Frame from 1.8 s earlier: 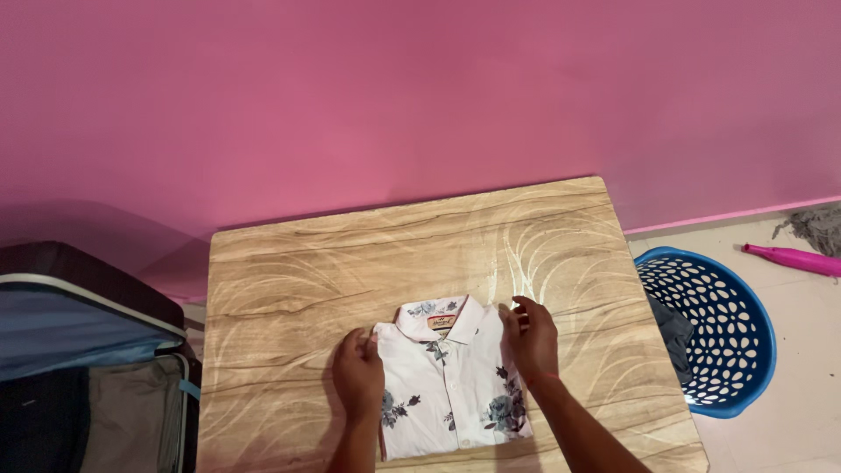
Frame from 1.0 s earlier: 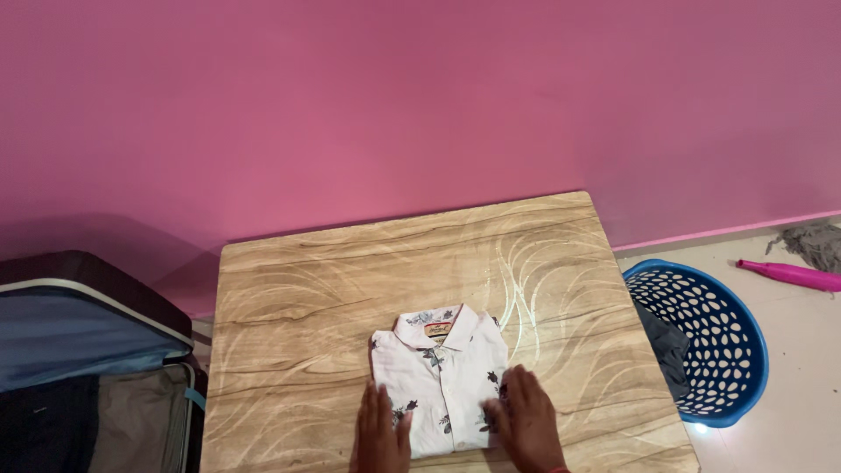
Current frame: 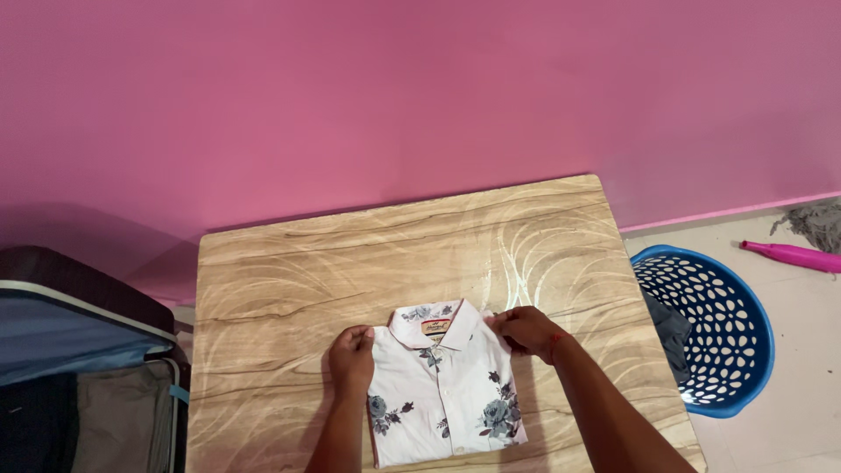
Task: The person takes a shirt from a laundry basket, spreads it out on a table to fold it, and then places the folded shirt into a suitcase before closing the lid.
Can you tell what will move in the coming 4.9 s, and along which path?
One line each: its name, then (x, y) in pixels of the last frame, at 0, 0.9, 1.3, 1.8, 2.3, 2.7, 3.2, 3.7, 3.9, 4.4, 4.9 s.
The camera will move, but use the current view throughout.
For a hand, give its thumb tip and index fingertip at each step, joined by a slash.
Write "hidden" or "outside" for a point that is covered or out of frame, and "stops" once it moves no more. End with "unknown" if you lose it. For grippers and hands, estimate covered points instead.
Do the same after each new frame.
white floral shirt: (442, 388) (441, 387) (440, 386) (441, 393) (444, 429) (361, 443) (185, 419) (213, 434) (185, 433) (103, 457) (78, 433)
left hand: (372, 331)/(370, 330) (422, 413)/(390, 380) (394, 429)/(354, 421) (402, 433)/(390, 444) (401, 459)/(395, 445) (308, 469)/(311, 444) outside/(111, 429) (159, 467)/(159, 419) (136, 470)/(145, 420) outside/(72, 447) (52, 467)/(29, 450)
right hand: (489, 319)/(497, 328) (473, 398)/(487, 354) (502, 426)/(524, 387) (492, 402)/(507, 386) (491, 453)/(499, 421) (427, 451)/(431, 408) (282, 417)/(287, 396) (283, 421)/(281, 386) (255, 423)/(257, 387) (175, 440)/(183, 410) (161, 439)/(189, 416)

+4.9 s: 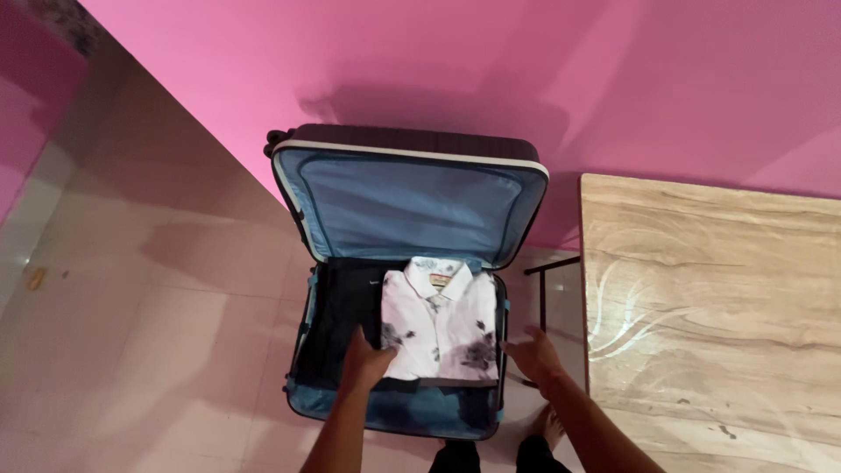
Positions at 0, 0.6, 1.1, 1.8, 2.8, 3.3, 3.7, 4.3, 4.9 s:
left hand: (398, 346)/(365, 326) (446, 379)/(426, 325) (447, 365)/(424, 323) (436, 340)/(416, 289) (427, 416)/(407, 380) (407, 400)/(401, 382) (291, 362)/(288, 366) (310, 314)/(333, 333) (258, 310)/(264, 304)
right hand: (507, 348)/(518, 336) (466, 401)/(471, 353) (461, 404)/(462, 351) (460, 358)/(466, 302) (499, 441)/(490, 398) (491, 403)/(493, 380) (535, 364)/(541, 377) (543, 350)/(525, 357) (573, 346)/(569, 343)

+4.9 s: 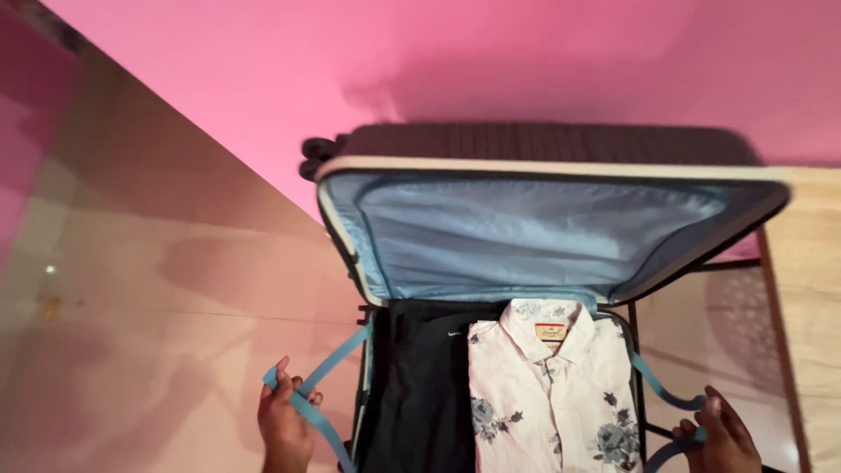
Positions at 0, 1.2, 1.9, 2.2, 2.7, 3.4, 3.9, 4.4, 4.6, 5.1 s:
left hand: (281, 372)/(288, 359) (414, 434)/(422, 411) (504, 432)/(500, 420) (538, 434)/(534, 426) (546, 436)/(545, 431) (563, 439)/(566, 435) (540, 428)/(544, 415) (525, 420)/(520, 447) (518, 423)/(512, 452) (492, 437)/(479, 425)
right hand: (718, 401)/(704, 392) (702, 455)/(692, 431) (655, 412)/(640, 386) (624, 405)/(614, 387) (600, 413)/(586, 395) (588, 431)/(575, 412) (585, 439)/(568, 429) (556, 447)/(552, 422) (550, 442)/(542, 421) (554, 438)/(557, 401)

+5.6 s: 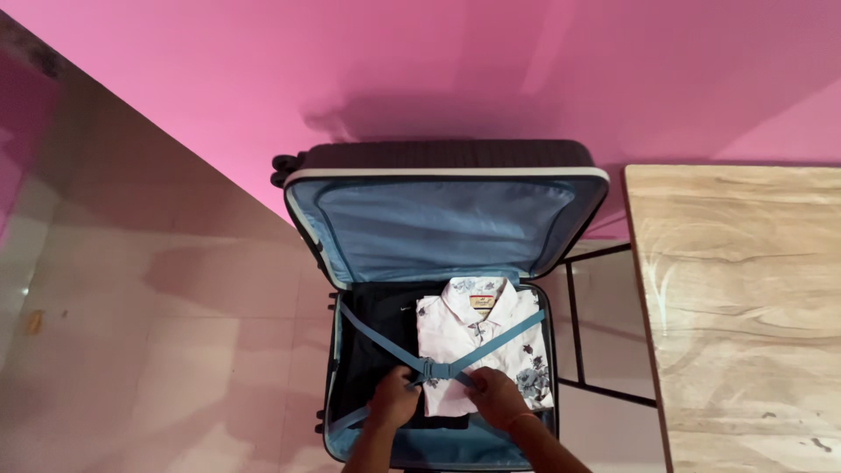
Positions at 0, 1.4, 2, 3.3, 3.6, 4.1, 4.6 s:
black suitcase with blue lining: (444, 294) (439, 293) (435, 315) (440, 370) (443, 379) (443, 380) (442, 353)
left hand: (418, 386)/(408, 372) (274, 144)/(276, 159) (296, 195)/(283, 224) (312, 430)/(312, 423) (315, 423)/(318, 422) (319, 414)/(329, 411) (320, 413)/(333, 404)
right hand: (468, 393)/(473, 384) (601, 134)/(605, 136) (560, 198)/(573, 210) (525, 464)/(555, 431) (524, 454)/(554, 438) (528, 447)/(545, 425) (539, 419)/(547, 407)

